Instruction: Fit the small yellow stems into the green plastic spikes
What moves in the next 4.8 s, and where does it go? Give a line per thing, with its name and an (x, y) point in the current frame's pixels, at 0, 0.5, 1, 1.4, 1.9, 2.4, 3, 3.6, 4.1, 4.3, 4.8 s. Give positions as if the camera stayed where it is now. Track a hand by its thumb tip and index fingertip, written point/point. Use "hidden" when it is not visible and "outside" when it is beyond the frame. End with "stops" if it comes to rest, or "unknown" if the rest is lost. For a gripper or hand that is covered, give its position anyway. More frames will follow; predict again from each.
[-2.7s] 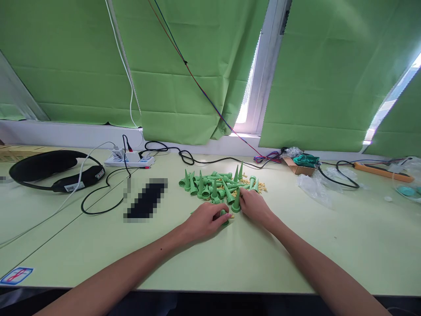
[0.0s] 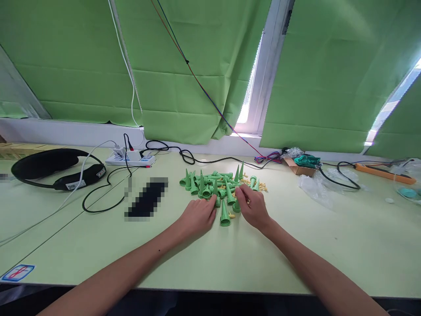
green plastic spike: (225, 215) (225, 215) (225, 215) (225, 215) (225, 215) (225, 215) (226, 223) (221, 217) (219, 211) (217, 212) (213, 206)
small yellow stem: (231, 195) (231, 193) (223, 201) (226, 199) (225, 199) (231, 193) (229, 194) (229, 195) (229, 195) stops
left hand: (214, 208)/(215, 208) (221, 199)/(220, 194) (224, 206)/(225, 198) (223, 202)/(224, 205) (222, 202)/(223, 205) (228, 209)/(226, 210) (229, 223)/(230, 224) (223, 219)/(230, 214) (224, 213)/(225, 214) (222, 211)/(224, 213) (223, 201)/(222, 205)
right hand: (237, 189)/(240, 201) (233, 193)/(234, 202) (227, 202)/(230, 211) (229, 198)/(232, 206) (230, 197)/(235, 206) (233, 193)/(238, 204) (231, 196)/(235, 206) (232, 195)/(233, 204) (231, 196)/(231, 203) (231, 195)/(230, 202) (230, 197)/(228, 200)

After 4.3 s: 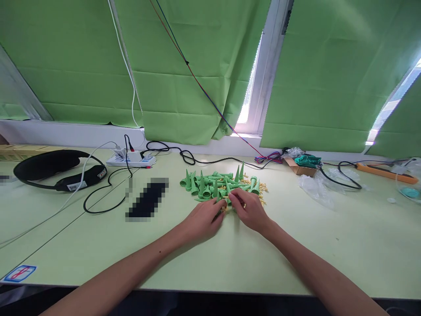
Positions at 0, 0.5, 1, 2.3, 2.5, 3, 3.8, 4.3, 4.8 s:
small yellow stem: (228, 195) (227, 197) (225, 198) (225, 199) (225, 198) (224, 200) (223, 202) stops
left hand: (223, 211)/(224, 214) (223, 202)/(223, 206) (224, 197)/(222, 202) stops
right hand: (231, 195)/(230, 202) (230, 197)/(228, 201) (229, 198)/(228, 200) (228, 201)/(226, 204) (229, 201)/(228, 203) (227, 201)/(226, 206) (226, 203)/(224, 206) stops

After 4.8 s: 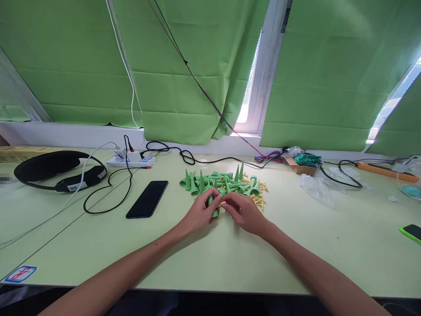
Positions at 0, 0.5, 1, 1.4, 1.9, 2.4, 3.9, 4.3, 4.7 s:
right hand: (224, 205)/(222, 206) (224, 205)/(221, 208) (224, 205)/(224, 210) (224, 205)/(226, 212) (224, 205)/(225, 211) (224, 205)/(224, 211) (224, 205)/(224, 209) (223, 204)/(230, 211) (223, 203)/(234, 212)

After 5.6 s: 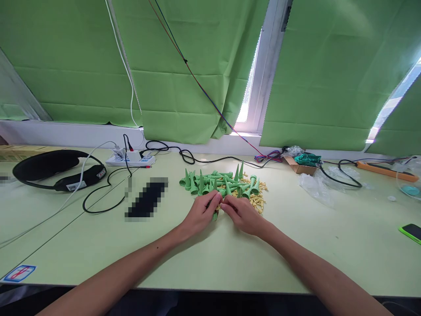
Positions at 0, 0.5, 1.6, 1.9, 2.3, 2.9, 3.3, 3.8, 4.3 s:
right hand: (223, 205)/(230, 213) (222, 203)/(233, 216) (223, 203)/(231, 215) (223, 204)/(224, 209) (223, 204)/(232, 212) (221, 204)/(230, 213) (222, 207)/(222, 211) (221, 208)/(229, 217) (221, 208)/(221, 210)

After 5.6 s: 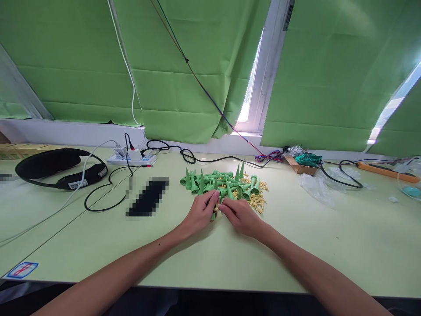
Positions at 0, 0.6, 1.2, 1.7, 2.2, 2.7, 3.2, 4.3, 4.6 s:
left hand: (220, 193)/(215, 207) (221, 194)/(217, 209) (220, 193)/(217, 207) (221, 194)/(218, 208) (221, 194)/(222, 204) (221, 190)/(225, 193) (219, 192)/(225, 198) (218, 194)/(222, 204) (220, 195)/(221, 207)
right hand: (220, 206)/(229, 216) (221, 210)/(227, 217) (219, 213)/(221, 210) (222, 210)/(226, 217) (220, 210)/(224, 212) (223, 207)/(224, 211) (222, 209)/(227, 217) (220, 213)/(228, 220) (220, 214)/(229, 220)

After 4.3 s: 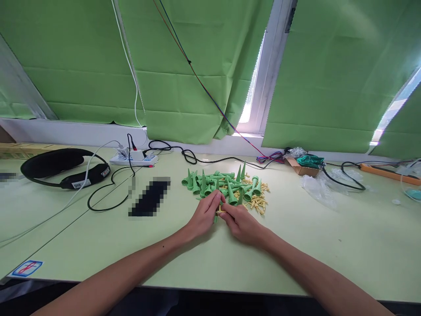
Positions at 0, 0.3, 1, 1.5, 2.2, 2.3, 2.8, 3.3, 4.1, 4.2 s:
small yellow stem: (220, 212) (220, 213) (221, 210) (221, 209) (220, 210) (220, 210) (219, 210) (219, 211) (222, 205) (222, 204)
left hand: (220, 194)/(224, 205) (221, 195)/(223, 207) (220, 192)/(225, 200) (222, 193)/(227, 197) (220, 193)/(223, 203) (221, 194)/(223, 204) (221, 193)/(222, 205) (223, 194)/(223, 207) (223, 190)/(227, 198) (223, 190)/(226, 197)

